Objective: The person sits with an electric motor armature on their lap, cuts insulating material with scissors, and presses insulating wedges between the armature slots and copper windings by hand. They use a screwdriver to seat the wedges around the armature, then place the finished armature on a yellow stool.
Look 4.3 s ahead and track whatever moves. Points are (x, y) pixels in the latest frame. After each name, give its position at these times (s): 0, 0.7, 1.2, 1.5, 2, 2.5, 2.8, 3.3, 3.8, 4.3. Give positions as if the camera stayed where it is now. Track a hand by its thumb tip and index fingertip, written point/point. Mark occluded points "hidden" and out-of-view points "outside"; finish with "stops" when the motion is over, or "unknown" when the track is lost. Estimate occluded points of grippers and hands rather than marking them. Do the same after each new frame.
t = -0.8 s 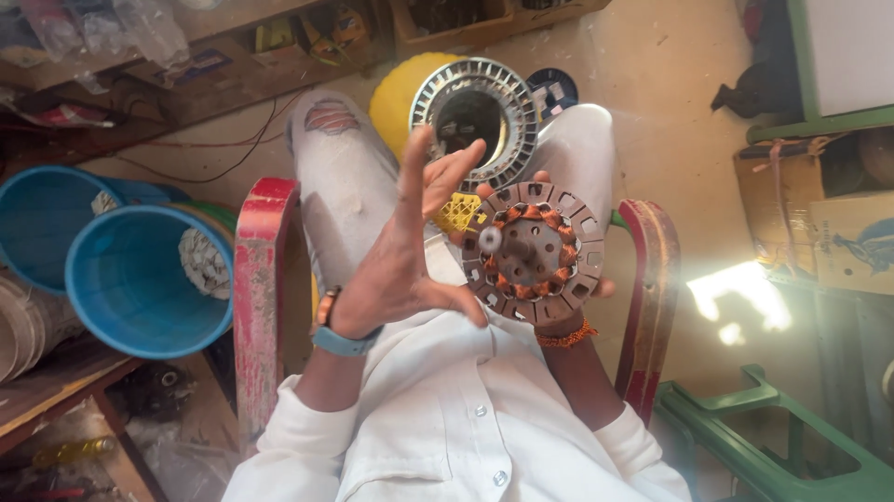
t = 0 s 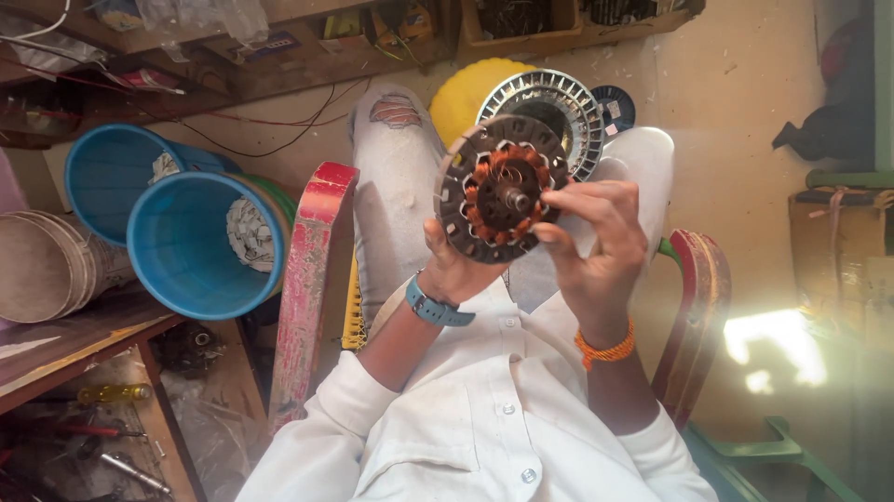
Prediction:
motor armature with copper windings: (503, 190) (533, 185) (512, 199) (496, 189) (574, 217) (554, 134) (544, 128) (559, 118) (565, 115) (566, 110)
steel motor shaft: (515, 201) (718, 234) outside outside hidden hidden hidden hidden hidden hidden
left hand: (421, 222)/(516, 173) (455, 221)/(543, 137) (447, 189)/(534, 167) (482, 144)/(554, 142) (530, 165)/(585, 178) (455, 165)/(490, 139) (422, 169)/(450, 163) (557, 83)/(525, 25) (567, 137)/(565, 123) (569, 127)/(559, 105)
right hand: (537, 230)/(557, 202) (797, 252)/(806, 237) outside outside (580, 297)/(571, 182) (528, 193)/(579, 75) (539, 146)/(599, 49) (608, 142)/(608, 126) stops

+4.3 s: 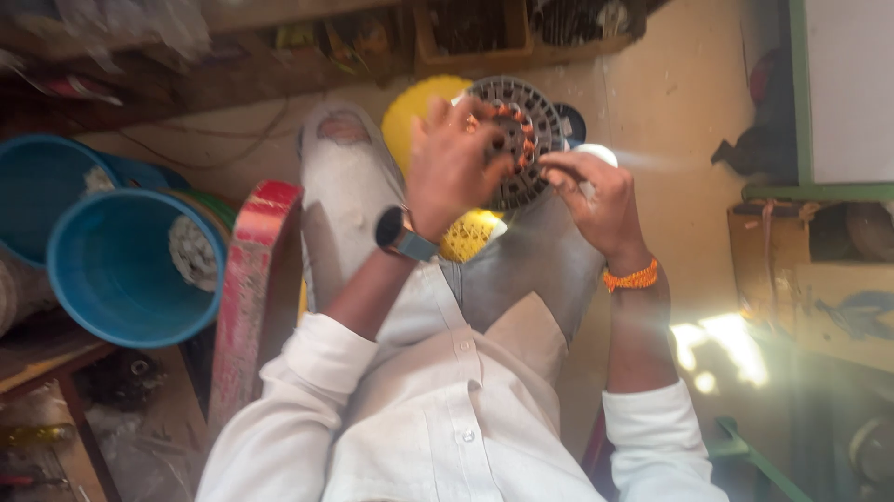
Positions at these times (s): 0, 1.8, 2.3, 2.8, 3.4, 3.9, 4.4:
steel motor shaft: hidden hidden (626, 70) (698, 60) outside outside hidden
right hand: (549, 173)/(546, 158) (580, 7)/outside (601, 63)/(604, 49) (706, 37)/(697, 35) outside unknown

